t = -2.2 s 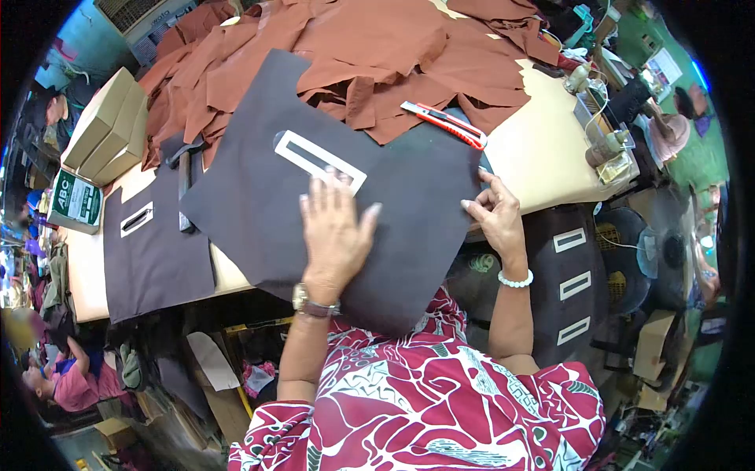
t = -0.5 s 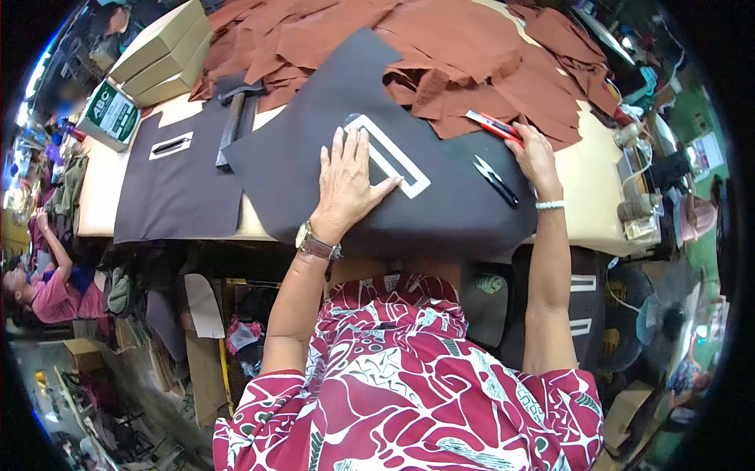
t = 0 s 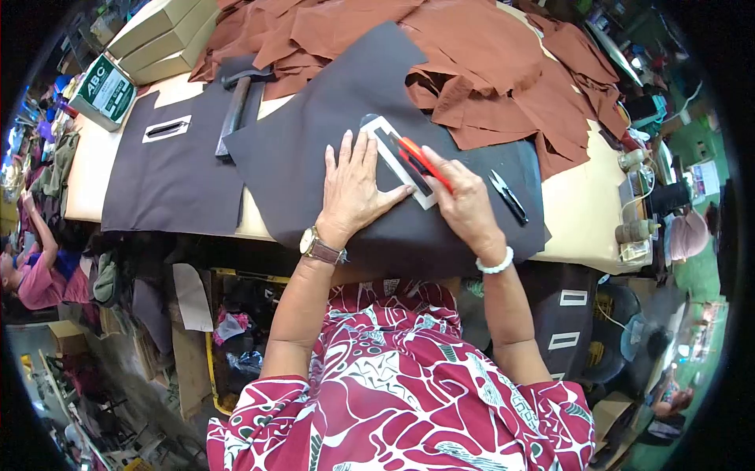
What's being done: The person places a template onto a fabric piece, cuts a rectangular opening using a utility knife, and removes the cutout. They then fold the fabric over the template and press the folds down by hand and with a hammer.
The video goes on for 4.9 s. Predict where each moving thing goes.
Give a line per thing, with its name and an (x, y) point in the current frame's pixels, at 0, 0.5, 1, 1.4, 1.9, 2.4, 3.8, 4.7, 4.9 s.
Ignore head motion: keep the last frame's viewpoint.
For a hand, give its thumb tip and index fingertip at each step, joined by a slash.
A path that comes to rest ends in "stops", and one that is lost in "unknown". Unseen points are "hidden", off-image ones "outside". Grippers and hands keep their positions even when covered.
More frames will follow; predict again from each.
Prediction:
large dark brown fabric piece with white rectangular frame: (363, 162) (363, 162) (363, 162) (363, 162) (363, 162) (363, 162) (407, 163) (400, 175) (400, 177)
red utility knife: (425, 165) (407, 157) (404, 136) (416, 148) (449, 193) (506, 186) (527, 175) stops
black thread snips: (508, 197) (508, 197) hidden hidden hidden hidden (429, 185) (436, 184) (435, 177)
right hand: (435, 177)/(432, 147) (421, 171)/(412, 143) (412, 144)/(402, 135) (420, 154)/(410, 141) (465, 204)/(445, 182) (511, 200)/(508, 191) (429, 163)/(417, 158) (444, 171)/(428, 185) (444, 168)/(428, 182)

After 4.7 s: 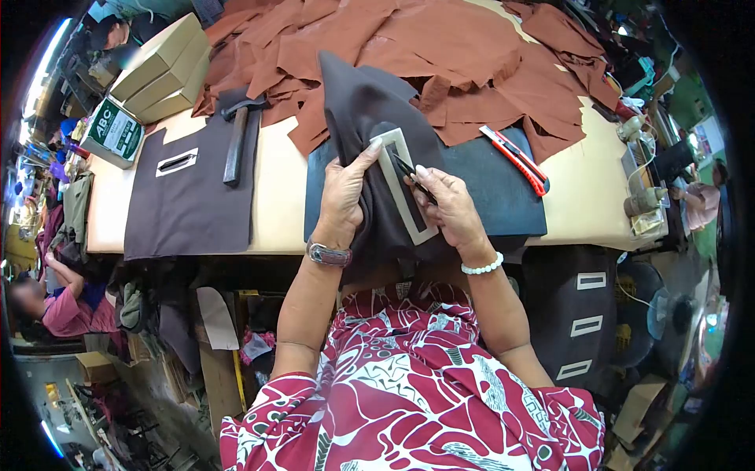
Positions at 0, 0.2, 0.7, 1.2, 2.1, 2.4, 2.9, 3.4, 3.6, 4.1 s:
large dark brown fabric piece with white rectangular frame: (387, 179) (386, 180) (387, 182) (406, 179) (410, 174) (411, 173) (410, 174) (415, 178) (412, 194) (381, 197)
black thread snips: (415, 181) (413, 175) (413, 178) (411, 202) (419, 186) (422, 184) (435, 191) (441, 161) (438, 142) (473, 205)
left hand: (376, 144)/(376, 140) (379, 148)/(380, 144) (383, 152)/(384, 148) (386, 151)/(387, 151) (394, 156)/(397, 155) (397, 156)/(399, 150) (404, 156)/(409, 151) (410, 166)/(416, 159) (409, 167)/(415, 159) (343, 148)/(335, 135)
right hand: (421, 168)/(409, 183) (420, 164)/(408, 180) (421, 169)/(410, 183) (424, 191)/(405, 201) (432, 183)/(416, 189) (438, 183)/(419, 189) (438, 186)/(427, 155) (431, 165)/(434, 153) (419, 151)/(427, 146) (450, 220)/(446, 211)

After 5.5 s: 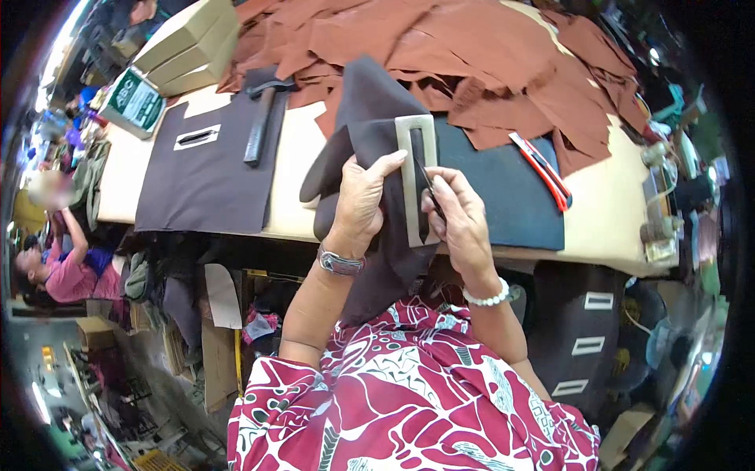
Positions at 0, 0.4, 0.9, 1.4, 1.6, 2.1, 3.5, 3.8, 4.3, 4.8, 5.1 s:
large dark brown fabric piece with white rectangular frame: (383, 177) (385, 175) (381, 178) (381, 169) (387, 170) (393, 177) (402, 182) (399, 182) (408, 193) (397, 209) (406, 208)
black thread snips: (433, 195) (432, 195) (426, 191) (422, 197) (427, 195) (436, 191) (526, 209) stops
left hand: (400, 152)/(400, 142) (406, 155)/(408, 149) (402, 169)/(404, 162) (395, 147)/(397, 147) (398, 145)/(405, 150) (414, 161)/(414, 152) (434, 162)/(435, 154) (419, 153)/(418, 143) (351, 153)/(350, 147) (441, 206)/(445, 194) (435, 207)/(437, 199)
right hand: (439, 180)/(423, 176) (440, 179)/(432, 182) (431, 177)/(429, 178) (435, 188)/(429, 195) (439, 190)/(433, 195) (444, 180)/(448, 180) (449, 160)/(453, 155) (455, 137)/(457, 130) (478, 214)/(483, 179) (470, 212)/(465, 174) (468, 216)/(467, 185)

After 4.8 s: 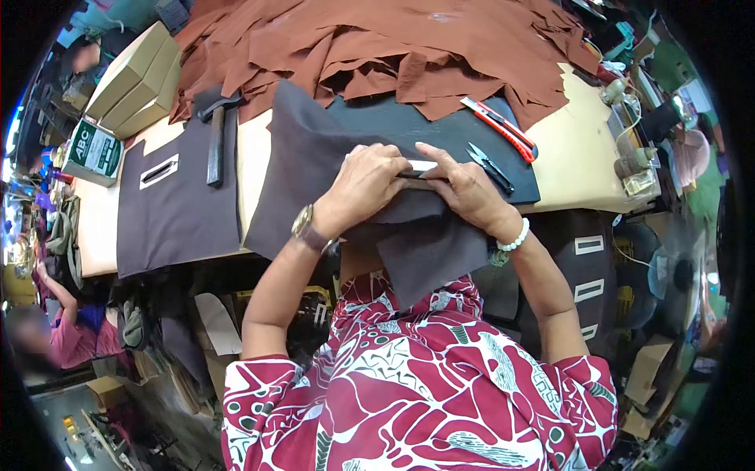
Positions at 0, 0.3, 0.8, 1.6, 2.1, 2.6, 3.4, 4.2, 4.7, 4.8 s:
large dark brown fabric piece with white rectangular frame: (360, 194) (369, 192) (370, 194) (354, 192) (339, 186) (314, 126) (387, 136) (398, 140) (394, 142) (391, 142)
left hand: (403, 182)/(404, 169) (398, 185)/(399, 176) (392, 188)/(397, 181) (352, 186)/(340, 176) (354, 193)/(329, 185) (368, 154)/(322, 116) (395, 177)/(386, 163) (393, 179)/(395, 169) (388, 180)/(385, 171) (368, 185)/(363, 177)
right hand: (434, 182)/(420, 145) (433, 186)/(425, 155) (441, 183)/(443, 160) (383, 177)/(388, 133) (352, 175)/(343, 129) (297, 19)/(297, 26) (488, 132)/(492, 111) (433, 177)/(425, 163) (401, 167)/(405, 136) (409, 166)/(414, 133)

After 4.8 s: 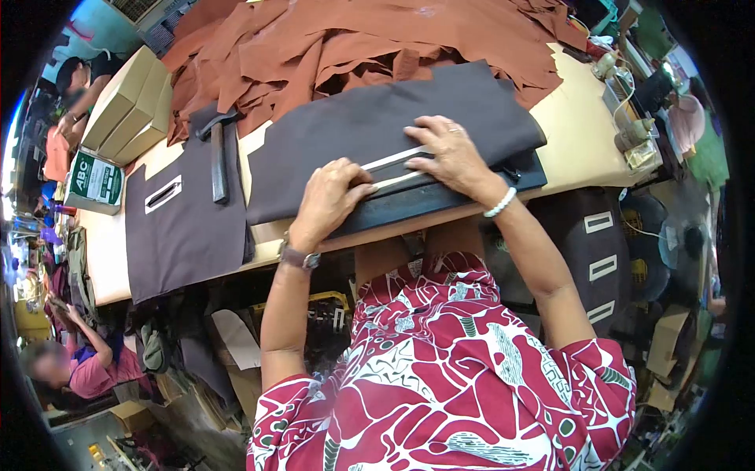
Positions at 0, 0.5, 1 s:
left hand: (371, 187)/(365, 179) (347, 195)/(336, 188) (349, 200)/(330, 188)
right hand: (410, 164)/(412, 130) (375, 175)/(375, 138) (348, 192)/(343, 154)

